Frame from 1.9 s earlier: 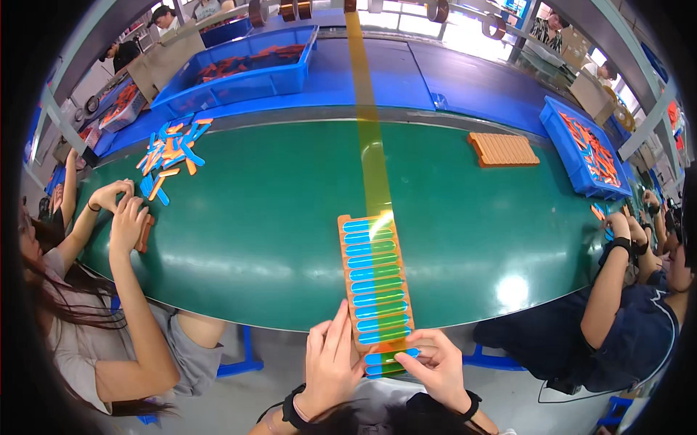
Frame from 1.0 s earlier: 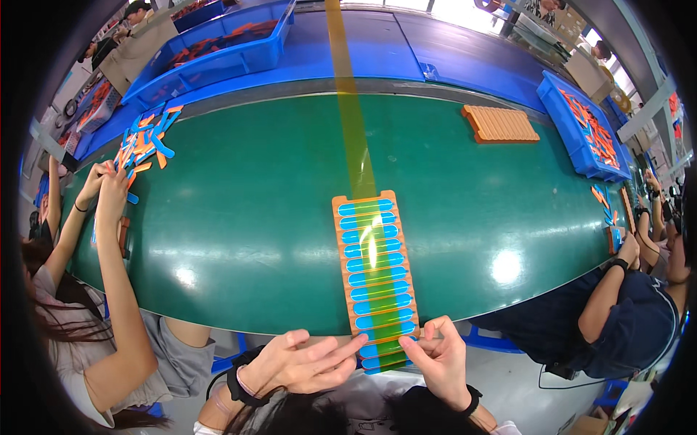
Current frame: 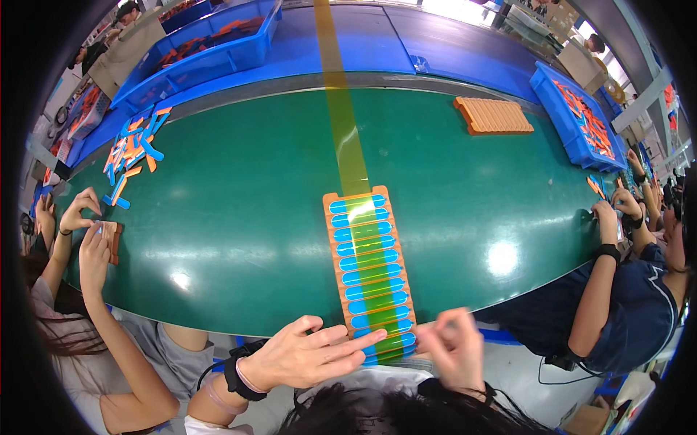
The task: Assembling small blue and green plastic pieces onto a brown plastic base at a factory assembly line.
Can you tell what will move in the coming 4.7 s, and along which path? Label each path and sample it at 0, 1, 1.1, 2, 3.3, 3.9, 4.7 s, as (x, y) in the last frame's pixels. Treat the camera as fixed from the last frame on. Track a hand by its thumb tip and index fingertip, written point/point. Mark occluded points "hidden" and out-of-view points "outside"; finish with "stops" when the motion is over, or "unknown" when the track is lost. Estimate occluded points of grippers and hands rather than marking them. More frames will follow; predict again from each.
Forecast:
amber tape strip: (345, 141) (345, 135) (344, 134) (356, 117) (347, 113) (299, 106) (318, 76)
taped chain of blue plastic pieces: (370, 276) (372, 273) (372, 273) (375, 271) (372, 271) (297, 279) (311, 251)
single blue plastic piece: hidden hidden hidden hidden hidden (367, 244) (393, 258)
left hand: (352, 358)/(348, 357) (323, 338)/(331, 329) (323, 337)/(332, 329) (361, 140)/(374, 149) (363, 239)/(373, 219) (257, 256)/(291, 239) (307, 352)/(307, 267)
right hand: (425, 329)/(442, 324) (397, 324)/(416, 308) (397, 325)/(416, 309) (362, 248)/(383, 228) (400, 243)/(399, 248) (385, 238)/(406, 253) (332, 191)/(309, 199)

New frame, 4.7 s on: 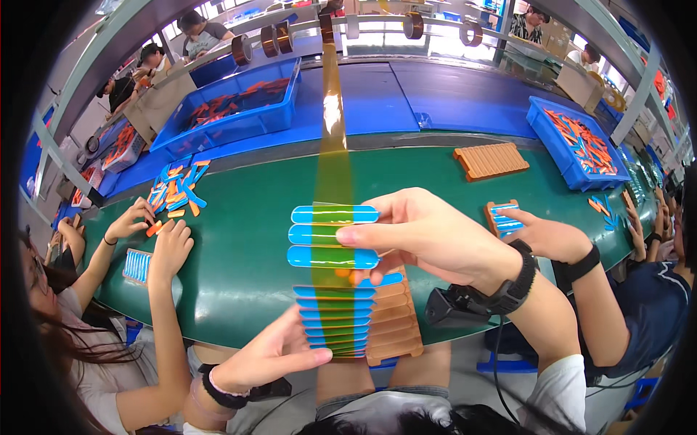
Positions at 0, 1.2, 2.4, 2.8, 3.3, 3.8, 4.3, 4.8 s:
brown ridged plastic tray: (392, 315) (392, 315) (392, 315) (367, 292) (233, 190) (260, 182) stops
amber tape strip: (334, 147) (352, 170) (359, 167) (375, 150) (374, 171) stops
taped chain of blue plastic pieces: (333, 281) (381, 299) (384, 305) (407, 290) (397, 296) stops
left hand: (328, 357)/(331, 294) (396, 363)/(380, 309) (361, 312)/(367, 265) (349, 309)/(383, 290) (251, 205)/(258, 183) outside outside outside
right hand: (345, 237)/(331, 242) (377, 263)/(384, 249) (388, 256)/(391, 253) (425, 242)/(417, 235) (504, 287)/(505, 243) (541, 290)/(549, 270) stops

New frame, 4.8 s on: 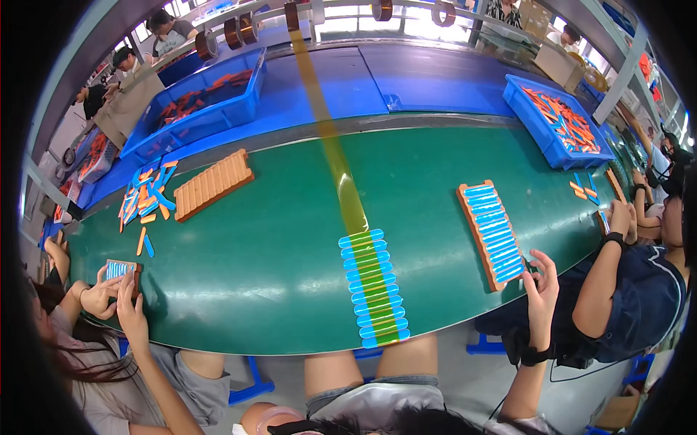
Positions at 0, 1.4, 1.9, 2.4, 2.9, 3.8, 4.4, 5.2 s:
brown ridged plastic tray: (492, 235) (361, 256) (344, 267) (344, 267) (357, 288) stops
amber tape strip: (337, 158) (280, 125) (280, 121) (320, 164) (326, 173) (326, 178) (323, 167) (325, 164)
taped chain of blue plastic pieces: (374, 288) (313, 289) (327, 299) (384, 365) (387, 366) (366, 297) stops
left hand: outside (283, 233)/(300, 238) (314, 243)/(319, 242) (359, 358)/(352, 349) (363, 357)/(338, 328) (353, 365)/(351, 369) (336, 341)/(347, 334) (316, 175)/(317, 172)
right hand: (526, 275)/(534, 255) (377, 322)/(402, 268) (327, 238)/(331, 247) (391, 365)/(387, 360) (400, 355)/(408, 339) (416, 339)/(431, 329) (381, 332)/(399, 319) (374, 338)/(391, 322)

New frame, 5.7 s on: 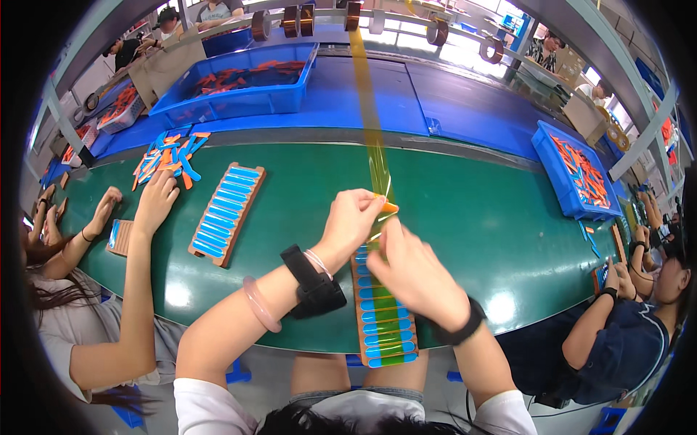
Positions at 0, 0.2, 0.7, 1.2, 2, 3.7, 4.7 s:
brown ridged plastic tray: (383, 304) (383, 304) (383, 304) (393, 282) (517, 192) (517, 192) hidden
brown ridged plastic tray: (228, 214) (228, 214) (228, 214) (228, 214) (237, 208) (379, 295) (381, 291)
amber tape strip: (377, 163) (377, 156) (355, 133) (330, 129) (347, 150) (369, 186) (374, 182)
taped chain of blue plastic pieces: (384, 307) (388, 304) (376, 285) (328, 286) (344, 296) (379, 313) (379, 301)
left hand: (379, 199)/(380, 207) (383, 203)/(377, 212) (352, 159)/(368, 165) (311, 185)/(310, 143) (236, 263)/(197, 214) (364, 373)/(350, 329) (353, 369)/(359, 372)
right hand: (373, 254)/(386, 242) (375, 218)/(387, 209) (414, 248)/(424, 216) (367, 280)/(378, 217) (339, 253)/(357, 251) (403, 362)/(419, 355) (433, 338)/(445, 332)

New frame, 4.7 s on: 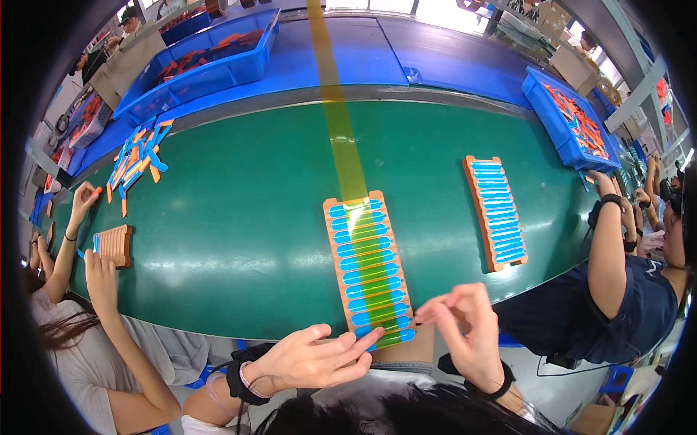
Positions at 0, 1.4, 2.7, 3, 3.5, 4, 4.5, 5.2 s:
brown ridged plastic tray: (366, 264) (214, 153) stops
brown ridged plastic tray: (495, 213) (495, 213) (495, 213) (471, 218) (348, 227) (342, 232) (342, 232) (367, 269)
amber tape strip: (342, 141) (329, 113) (344, 120) (341, 110) (297, 112) (313, 89) (334, 119) (340, 138)
taped chain of blue plastic pieces: (368, 274) (370, 271) (381, 269) (378, 270) (323, 269) (343, 273) (388, 350) (370, 285)
left hand: (348, 355)/(355, 358) (340, 146)/(351, 156) (341, 186)/(320, 185) (352, 190)/(360, 186) (287, 208)/(304, 214) (328, 221)/(329, 229) (367, 364)/(361, 351) (359, 354)/(341, 321)
right hand: (431, 313)/(444, 304) (368, 174)/(391, 158) (507, 277)/(533, 227) (482, 276)/(511, 233) (379, 287)/(397, 235) (347, 212)/(342, 223) (392, 356)/(392, 356) (403, 340)/(418, 328)

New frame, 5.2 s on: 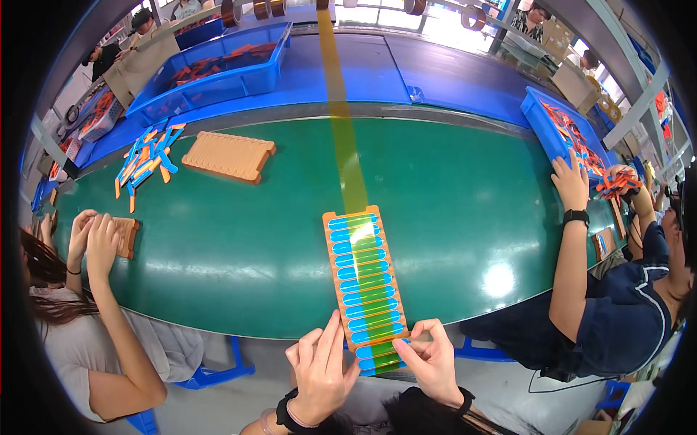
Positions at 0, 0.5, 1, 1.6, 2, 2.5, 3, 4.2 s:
brown ridged plastic tray: (365, 276) (362, 276) (359, 278) (354, 284) (354, 284) (354, 284) (368, 289) (533, 150)
amber tape strip: (345, 152) (341, 157) (336, 152) (333, 127) (337, 122) (345, 114) (268, 88) (315, 113)
taped chain of blue plastic pieces: (368, 294) (365, 294) (361, 285) (361, 282) (368, 280) (370, 278) (302, 272) (331, 281)
left hand: (354, 358)/(338, 325) (346, 360)/(346, 363) (347, 364)/(349, 365) (334, 142)/(333, 154) (342, 165)/(352, 171) (333, 188)/(348, 162) (253, 153)/(302, 166) (313, 229)/(320, 240)
right hand: (396, 347)/(412, 335) (393, 344)/(413, 336) (417, 312)/(429, 301) (372, 324)/(384, 305) (359, 266)/(370, 247) (385, 199)/(397, 173) (330, 269)/(352, 211) (332, 239)/(326, 247)

